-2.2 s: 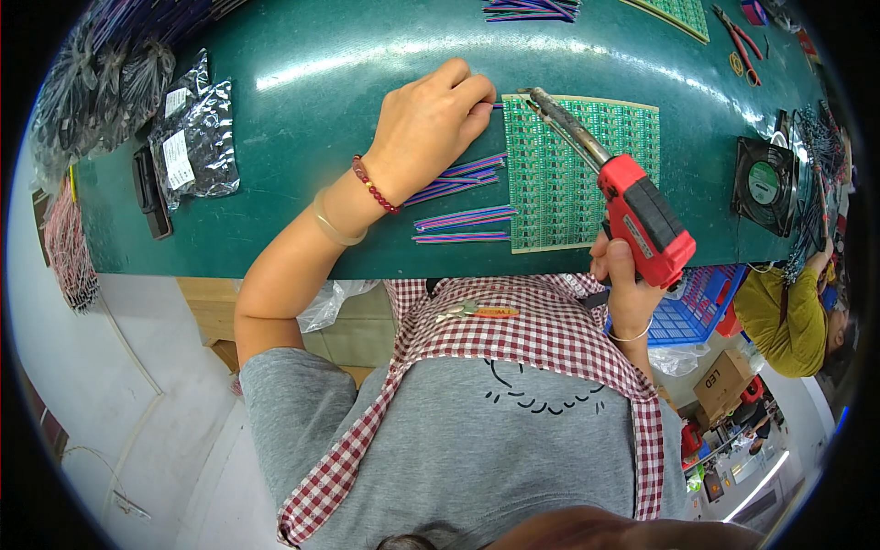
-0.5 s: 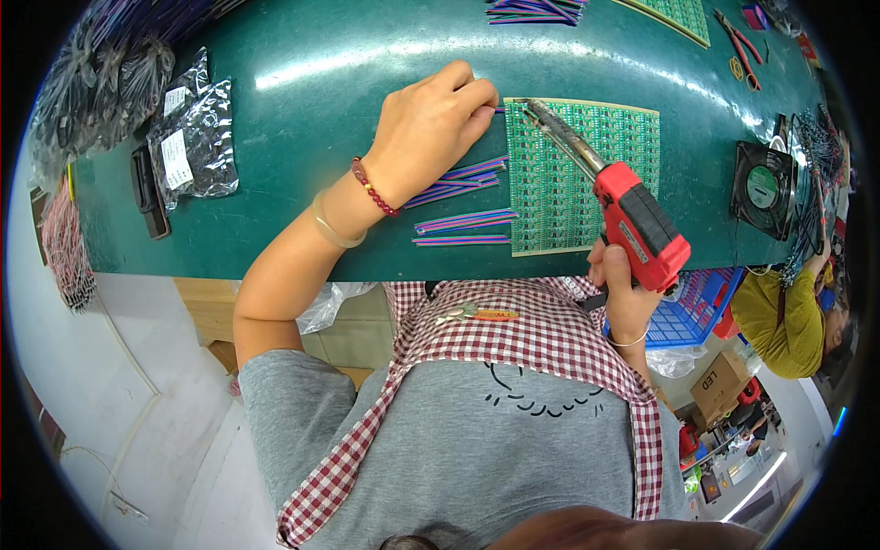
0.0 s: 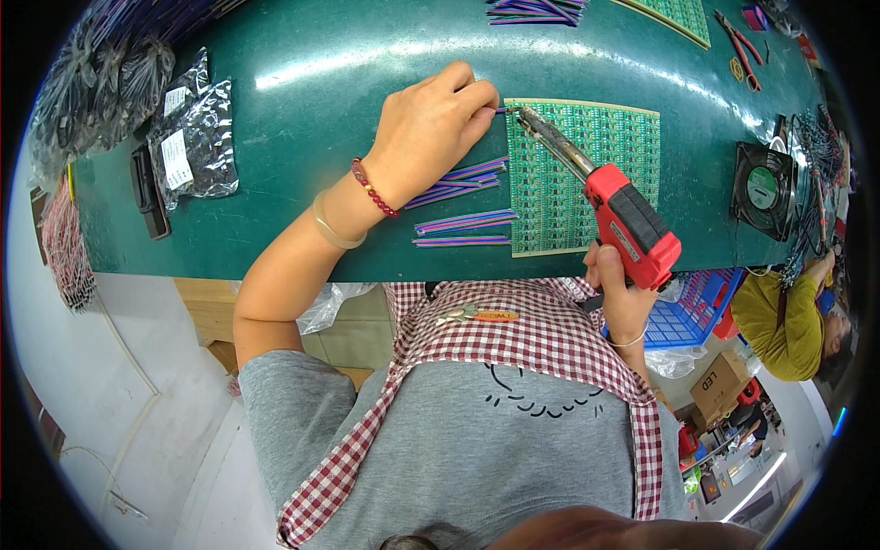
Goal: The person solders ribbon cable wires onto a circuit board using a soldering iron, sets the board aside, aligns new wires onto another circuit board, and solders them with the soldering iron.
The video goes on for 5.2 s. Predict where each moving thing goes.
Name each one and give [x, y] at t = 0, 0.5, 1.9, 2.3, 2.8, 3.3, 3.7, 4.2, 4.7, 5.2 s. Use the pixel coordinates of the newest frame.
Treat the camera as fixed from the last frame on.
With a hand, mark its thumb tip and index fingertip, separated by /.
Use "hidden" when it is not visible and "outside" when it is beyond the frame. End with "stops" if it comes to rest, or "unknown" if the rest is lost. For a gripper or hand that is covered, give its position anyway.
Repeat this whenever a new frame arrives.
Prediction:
red soldering gun: [615, 206] [612, 207] [633, 208] [612, 204] [796, 309] [785, 256] [795, 275] [775, 302] [708, 250] [654, 216]
blue and pink ribbon wire: hidden hidden hidden [497, 110] [505, 104] [473, 103] [378, 93] stops
blue and pink ribbon wire: hidden hidden hidden hidden hidden hidden hidden hidden [472, 149] [480, 129]
right hand: [592, 252]/[596, 246] [586, 253]/[594, 241] [613, 244]/[605, 243] [586, 248]/[596, 238] [777, 326]/[774, 282] [779, 257]/[774, 255] [781, 259]/[779, 254] [752, 307]/[755, 278] [682, 275]/[677, 239] [634, 255]/[625, 217]

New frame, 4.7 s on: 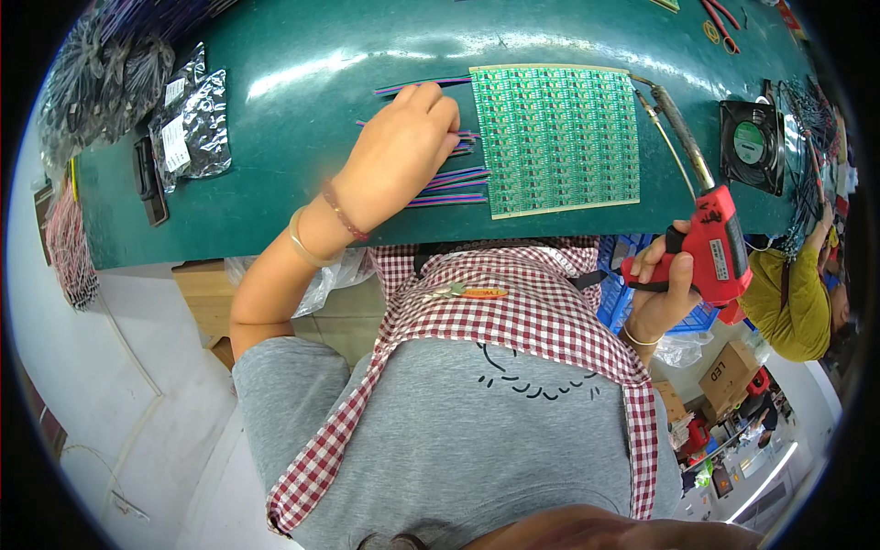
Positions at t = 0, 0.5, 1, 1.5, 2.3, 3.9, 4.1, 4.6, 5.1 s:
red soldering gun: [712, 227] [655, 194] [597, 164] [590, 175] [602, 183] [602, 189] [592, 190] [604, 187] [625, 187]
blue and pink ribbon wire: [466, 135] [473, 114] [471, 93] [473, 91] [476, 96] hidden [478, 94] [477, 92] [437, 93]
left hand: [450, 129]/[444, 121] [463, 114]/[454, 106] [463, 94]/[460, 85] [465, 92]/[460, 87] [468, 97]/[463, 93] unknown
right hand: [687, 254]/[680, 218] [637, 234]/[625, 198] [572, 210]/[580, 203] [563, 221]/[573, 214] [568, 229]/[578, 223] [567, 231]/[576, 222] [566, 232]/[573, 223] [584, 221]/[583, 229] [599, 223]/[601, 200]

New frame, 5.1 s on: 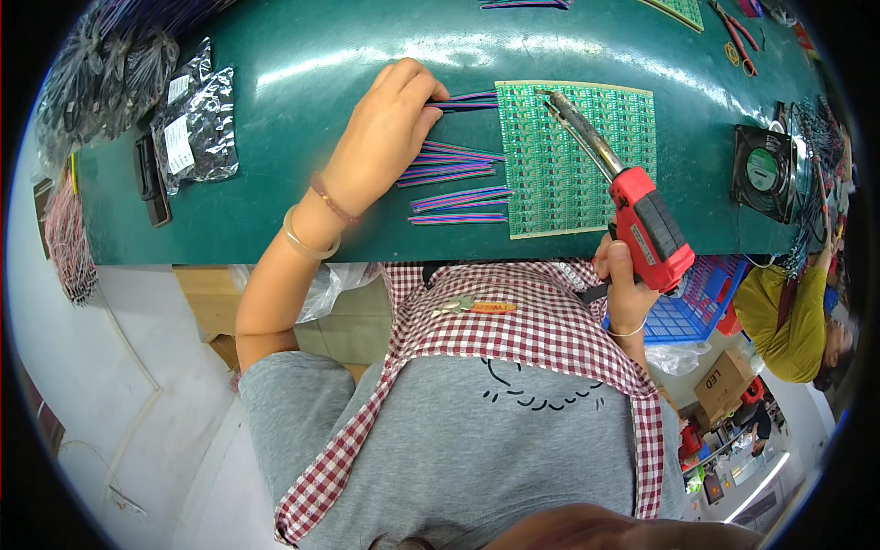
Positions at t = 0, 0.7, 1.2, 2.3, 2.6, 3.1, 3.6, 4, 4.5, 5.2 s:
red soldering gun: [637, 208] [630, 212] [607, 213] [603, 217] [617, 220] [613, 220] [616, 220] [605, 222] [617, 224] [636, 228]
blue and pink ribbon wire: [454, 104] [491, 109] stops
blue and pink ribbon wire: hidden hidden [494, 118] [495, 116] [495, 118] [495, 117] [494, 117] [494, 117] [495, 118] [442, 117]
left hand: [431, 109]/[435, 96] [466, 105]/[472, 97] [483, 119]/[479, 113] stops
right hand: [609, 242]/[612, 218] [605, 245]/[605, 230] [576, 253]/[582, 238] [574, 257]/[582, 246] [590, 252]/[591, 253] [588, 253]/[589, 250] [591, 253]/[590, 251] [581, 257]/[584, 254] [594, 257]/[591, 257] [609, 260]/[609, 244]

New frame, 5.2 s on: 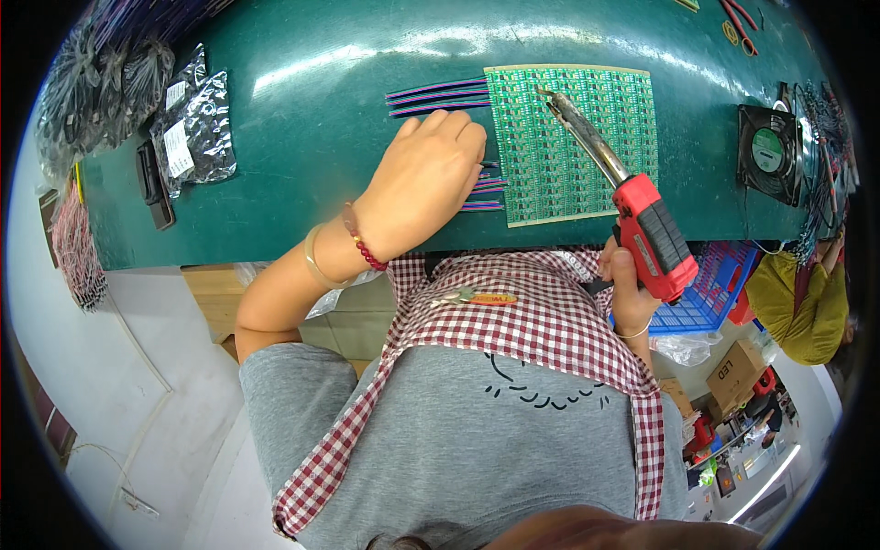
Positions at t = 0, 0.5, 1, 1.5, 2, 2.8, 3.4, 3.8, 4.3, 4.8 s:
red soldering gun: [641, 214] [618, 212] [605, 210] [616, 214] [613, 216] [606, 219] [623, 220] [634, 221] [630, 227] [622, 226]
left hand: [474, 164]/[470, 155] [482, 117]/[476, 108] [483, 118]/[476, 113] [483, 115]/[476, 110] [484, 116]/[477, 109] [484, 117]/[476, 112] [480, 122]/[474, 114] [475, 157]/[472, 149] [473, 156]/[473, 148] [471, 133]/[474, 125]
right hand: [614, 248]/[614, 232] [595, 247]/[595, 235] [578, 247]/[584, 239] [594, 250]/[590, 245] [591, 250]/[590, 247] [588, 253]/[587, 247] [596, 257]/[598, 238] [606, 257]/[609, 229] [604, 262]/[603, 241] [597, 259]/[598, 237]

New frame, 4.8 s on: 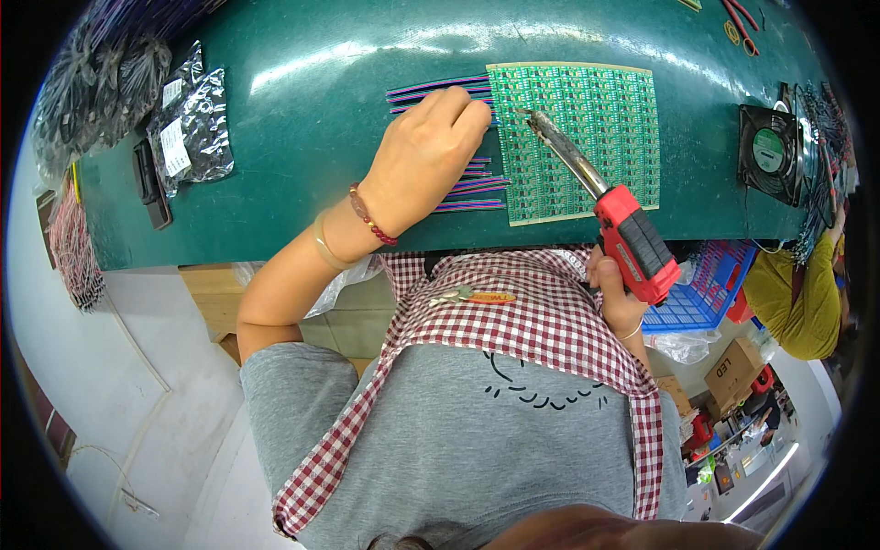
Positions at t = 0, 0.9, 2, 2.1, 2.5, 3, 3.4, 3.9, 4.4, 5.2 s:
left hand: [471, 130]/[474, 123] [478, 130]/[478, 126] [479, 130]/[480, 123] [479, 130]/[480, 124] [479, 130]/[480, 124] [482, 131]/[481, 124] [480, 131]/[478, 126] [469, 150]/[475, 136] [478, 149]/[477, 140] [480, 140]/[482, 134]
right hand: [598, 258]/[599, 236] [592, 260]/[592, 251] [579, 265]/[584, 247] [578, 264]/[582, 246] [580, 266]/[585, 250] [580, 267]/[585, 254] [592, 265]/[593, 249] [599, 266]/[597, 262] [604, 268]/[602, 253] [579, 268]/[584, 254]

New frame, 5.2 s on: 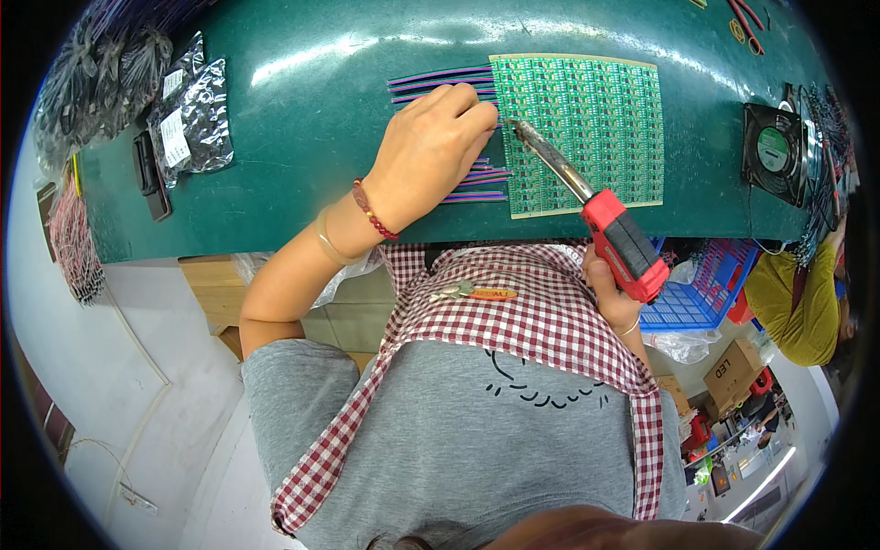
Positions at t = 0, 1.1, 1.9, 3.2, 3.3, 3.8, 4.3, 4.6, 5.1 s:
red soldering gun: [609, 227] [610, 231] [618, 232] [607, 229] [614, 230] [616, 232] [626, 230] [632, 234] [637, 236]
left hand: [482, 132]/[484, 126] [484, 130]/[483, 125] [484, 131]/[480, 124] [485, 132]/[482, 124] [486, 132]/[483, 124] [485, 133]/[481, 124] [482, 132]/[481, 124] [469, 149]/[471, 139] [480, 151]/[477, 141]
right hand: [580, 263]/[585, 249] [589, 263]/[588, 257] [588, 268]/[590, 256] [579, 267]/[585, 251] [584, 268]/[589, 252] [586, 270]/[591, 255] [594, 267]/[593, 251] [603, 268]/[604, 247] [605, 271]/[610, 239]

